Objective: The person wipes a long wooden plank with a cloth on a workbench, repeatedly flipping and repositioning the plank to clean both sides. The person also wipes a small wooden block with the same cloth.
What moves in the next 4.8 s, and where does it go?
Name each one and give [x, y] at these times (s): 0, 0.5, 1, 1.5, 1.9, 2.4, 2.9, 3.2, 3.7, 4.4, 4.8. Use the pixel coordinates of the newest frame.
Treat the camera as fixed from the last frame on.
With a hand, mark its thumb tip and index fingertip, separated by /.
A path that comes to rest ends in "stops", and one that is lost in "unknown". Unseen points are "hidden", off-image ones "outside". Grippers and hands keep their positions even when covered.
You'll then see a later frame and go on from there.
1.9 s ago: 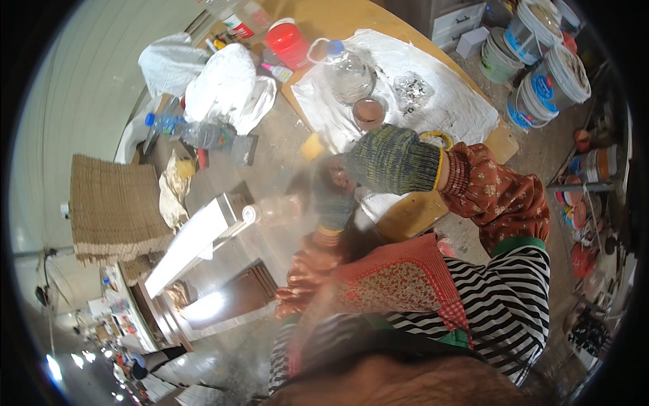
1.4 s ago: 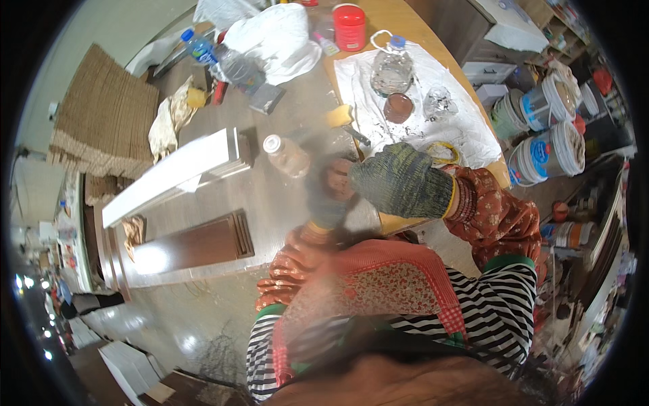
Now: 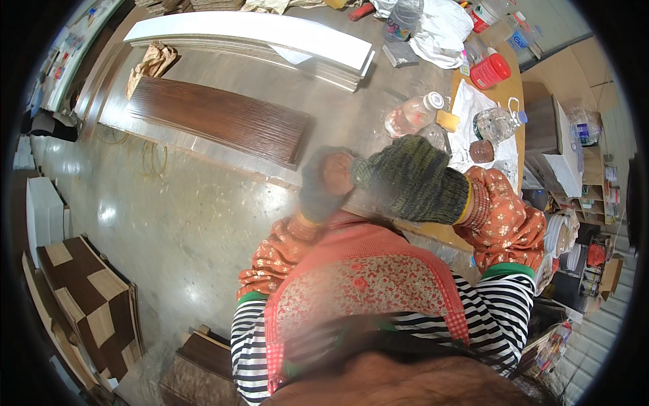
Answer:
small cup of brown paste: [338, 173] [321, 181] [312, 178] [333, 184] [336, 193] [340, 204] [364, 199] [385, 194] [420, 185] [451, 146] [439, 138]
thin flat stirring stick: [350, 165] [349, 173] [347, 180] [346, 187] hidden hidden hidden hidden [463, 179] [479, 148] [466, 150]
left hand: [357, 176]/[338, 153] [330, 179]/[312, 157] [323, 175]/[306, 156] [342, 181]/[333, 166] [343, 204]/[340, 187] [352, 211]/[342, 177] [376, 209]/[375, 173] [385, 209]/[390, 173] [426, 198]/[431, 174] [454, 150]/[454, 145] [440, 146]/[441, 138]
right hand: [371, 163]/[393, 146] [338, 190]/[342, 182] [337, 194]/[335, 186] [367, 201]/[371, 193] [354, 209]/[354, 208] [362, 202]/[366, 199] [391, 175]/[401, 172] [410, 182]/[416, 176] [476, 193]/[473, 181] [478, 155]/[477, 157] [468, 155]/[469, 157]

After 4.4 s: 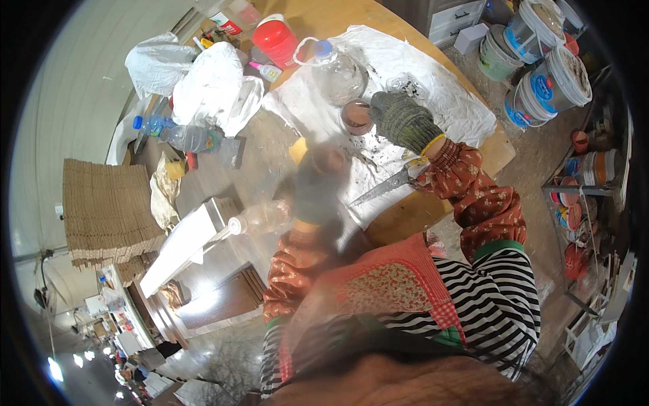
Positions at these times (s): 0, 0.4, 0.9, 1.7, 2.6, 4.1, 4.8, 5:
small cup of brown paste: [333, 162] [334, 145] [337, 138] hidden [327, 259] [303, 292] [307, 288] [300, 302]
thin flat stirring stick: [365, 106] [359, 126] [363, 118] hidden [285, 306] [269, 327] [276, 326] [278, 325]
left hand: [338, 162]/[335, 153] [343, 150]/[337, 141] [345, 145]/[340, 135] [329, 195]/[309, 184] [333, 252]/[303, 253] [306, 292]/[285, 284] [314, 285]/[287, 279] [308, 296]/[282, 292]
right hand: [372, 115]/[377, 113] [364, 128]/[372, 123] [374, 141]/[356, 128] [310, 212]/[299, 203] [277, 301]/[266, 284] [271, 321]/[254, 315] [288, 327]/[274, 319] [284, 324]/[273, 319]

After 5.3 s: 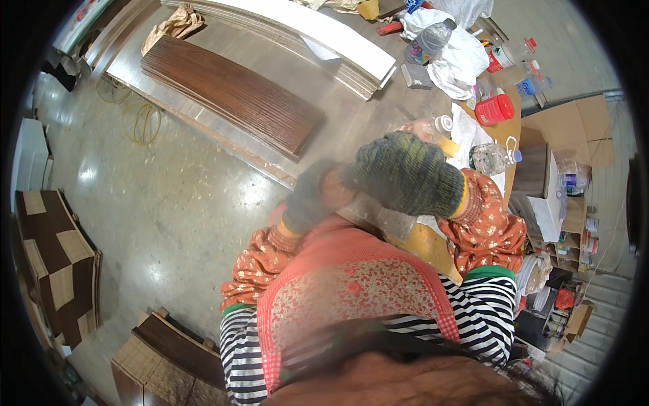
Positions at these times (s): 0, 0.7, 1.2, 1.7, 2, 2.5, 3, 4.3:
small cup of brown paste: [338, 187] [329, 187] [328, 195] [322, 195] [321, 196] [322, 199] [323, 191] [307, 185]
thin flat stirring stick: [347, 184] hidden hidden [332, 185] [338, 194] [330, 188] [322, 181] [325, 179]
left hand: [351, 191]/[343, 166] [343, 194]/[334, 167] [337, 201]/[321, 165] [337, 199]/[327, 172] [331, 199]/[325, 175] [336, 204]/[328, 177] [333, 201]/[318, 168] [316, 187]/[297, 168]
right hand: [365, 187]/[361, 172] [359, 157]/[378, 144] [353, 176]/[353, 168] [361, 177]/[371, 152] [363, 198]/[368, 184] [352, 168]/[367, 151] [352, 179]/[351, 166] [347, 189]/[353, 179]

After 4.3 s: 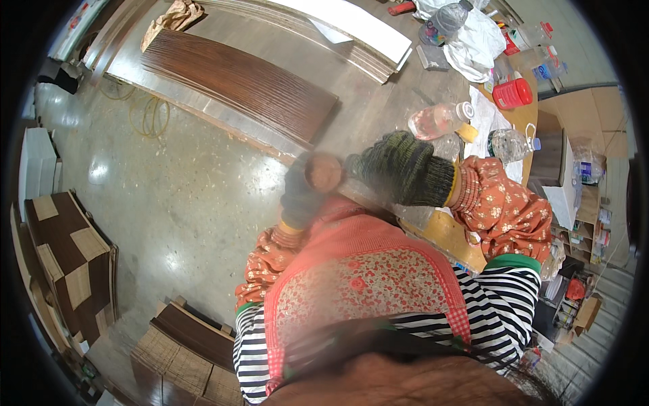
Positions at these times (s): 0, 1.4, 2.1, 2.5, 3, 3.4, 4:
small cup of brown paste: [323, 173] [321, 178] [324, 184] [331, 191] [322, 181] [319, 182] [328, 184]
thin flat stirring stick: [343, 167] [336, 173] hidden hidden [325, 181] [340, 177] hidden
left hand: [332, 175]/[312, 156] [326, 180]/[319, 163] [333, 191]/[316, 166] [340, 188]/[327, 169] [332, 188]/[314, 162] [328, 187]/[309, 163] [335, 181]/[325, 167]
right hand: [365, 177]/[371, 167] [360, 187]/[365, 180] [366, 171]/[371, 163] [346, 193]/[354, 180] [357, 189]/[358, 185] [366, 189]/[371, 183] [360, 183]/[366, 181]

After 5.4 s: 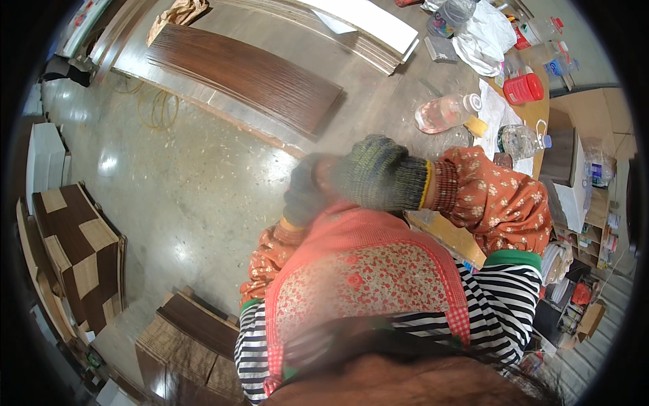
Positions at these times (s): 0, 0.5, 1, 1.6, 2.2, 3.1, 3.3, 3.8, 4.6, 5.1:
small cup of brown paste: [326, 176] [329, 186] [329, 184] [319, 170] [314, 173] [308, 174] [307, 174] [303, 170] stops
thin flat stirring stick: hidden hidden hidden [330, 175] [331, 164] hidden hidden [317, 172] hidden hidden
left hand: [340, 177]/[322, 157] [344, 186]/[327, 163] [335, 182]/[323, 162] [329, 169]/[318, 155] [326, 181]/[315, 173] [321, 181]/[295, 157] [321, 181]/[294, 158] [313, 177]/[292, 157] [313, 172]/[299, 155] [314, 168]/[296, 151]
right hand: [353, 158]/[359, 151] [342, 159]/[349, 152] [351, 182]/[353, 174] [354, 179]/[348, 173] [354, 189]/[343, 170] [346, 197]/[348, 183] [347, 189]/[352, 176] [337, 206]/[352, 171] [326, 176]/[332, 172] [333, 185]/[344, 171]

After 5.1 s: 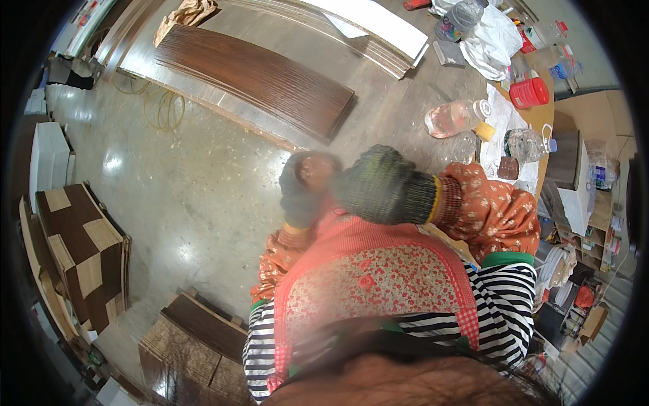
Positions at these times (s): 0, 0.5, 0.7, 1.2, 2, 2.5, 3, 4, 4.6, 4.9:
small cup of brown paste: [316, 173] [315, 176] [315, 175] [320, 178] [315, 183] [309, 178] [315, 181] [324, 185] stops
left hand: [324, 172]/[306, 155] [331, 178]/[307, 155] [329, 178]/[309, 159] [331, 179]/[315, 159] [330, 185]/[309, 164] [319, 183]/[301, 164] [329, 182]/[313, 164] [343, 196]/[311, 165] [349, 198]/[319, 163] [343, 180]/[317, 162]
right hand: [344, 190]/[355, 175] [337, 194]/[346, 174] [326, 182]/[341, 178] [346, 167]/[360, 163] [352, 182]/[357, 175] [349, 204]/[351, 190] [345, 190]/[349, 172] [365, 176]/[368, 168] [362, 166]/[366, 159] [367, 166]/[381, 152]

